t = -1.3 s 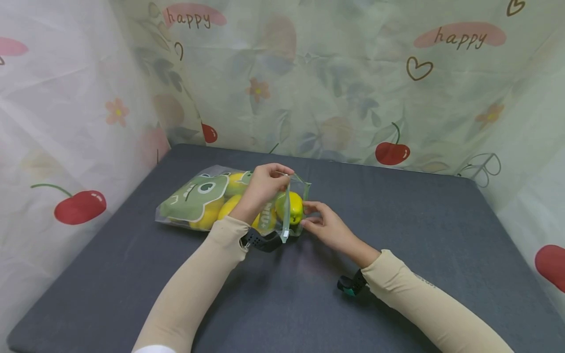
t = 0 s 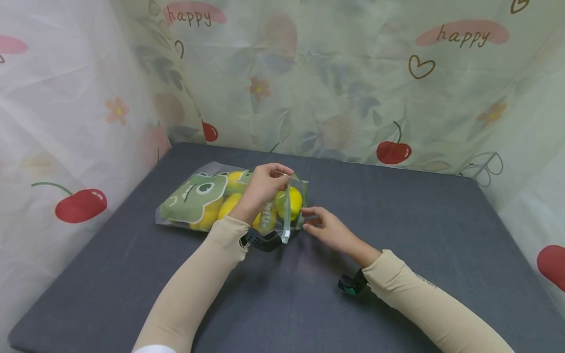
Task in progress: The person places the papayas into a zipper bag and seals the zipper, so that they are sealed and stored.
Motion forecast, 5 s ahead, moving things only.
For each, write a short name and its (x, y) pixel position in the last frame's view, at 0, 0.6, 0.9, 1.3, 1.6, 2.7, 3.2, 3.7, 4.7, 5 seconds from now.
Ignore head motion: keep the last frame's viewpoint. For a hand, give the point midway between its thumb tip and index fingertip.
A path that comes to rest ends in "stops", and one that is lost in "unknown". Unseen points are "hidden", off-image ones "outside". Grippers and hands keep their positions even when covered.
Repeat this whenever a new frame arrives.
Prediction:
right hand: (302, 217) (302, 223) (302, 225) (303, 222) (303, 218) (301, 214) (301, 214) (304, 213) (302, 229) (293, 238)

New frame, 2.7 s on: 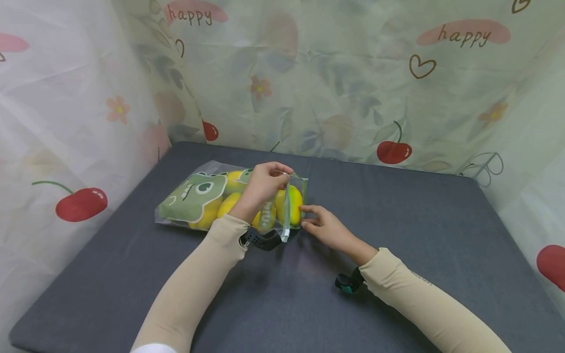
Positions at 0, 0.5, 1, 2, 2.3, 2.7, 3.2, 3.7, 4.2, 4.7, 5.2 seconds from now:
left hand: (291, 176) (290, 176) (291, 176) (289, 175) (290, 176) (290, 176) (290, 176) (291, 177) (284, 183) (277, 245) (277, 243)
right hand: (301, 213) (301, 214) (304, 212) (302, 228) (293, 237) (288, 232) (288, 230) (287, 231) (290, 233) stops

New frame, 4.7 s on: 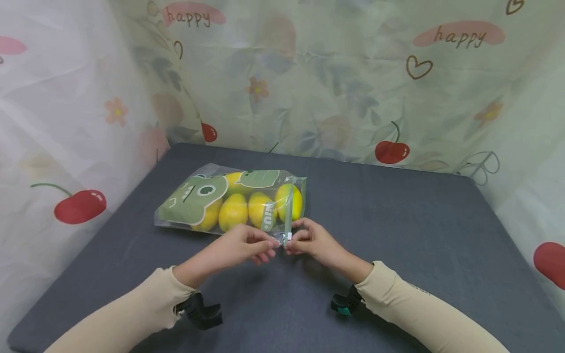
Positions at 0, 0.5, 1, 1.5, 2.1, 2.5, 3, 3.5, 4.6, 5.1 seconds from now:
left hand: (276, 245) (276, 243) (278, 237) (278, 235) (278, 236) (281, 240) (282, 237) (281, 235) (284, 247) (286, 250)
right hand: (289, 234) (289, 235) (289, 235) (286, 235) (288, 224) (294, 211) (297, 197) (298, 187) (309, 179) (311, 179)

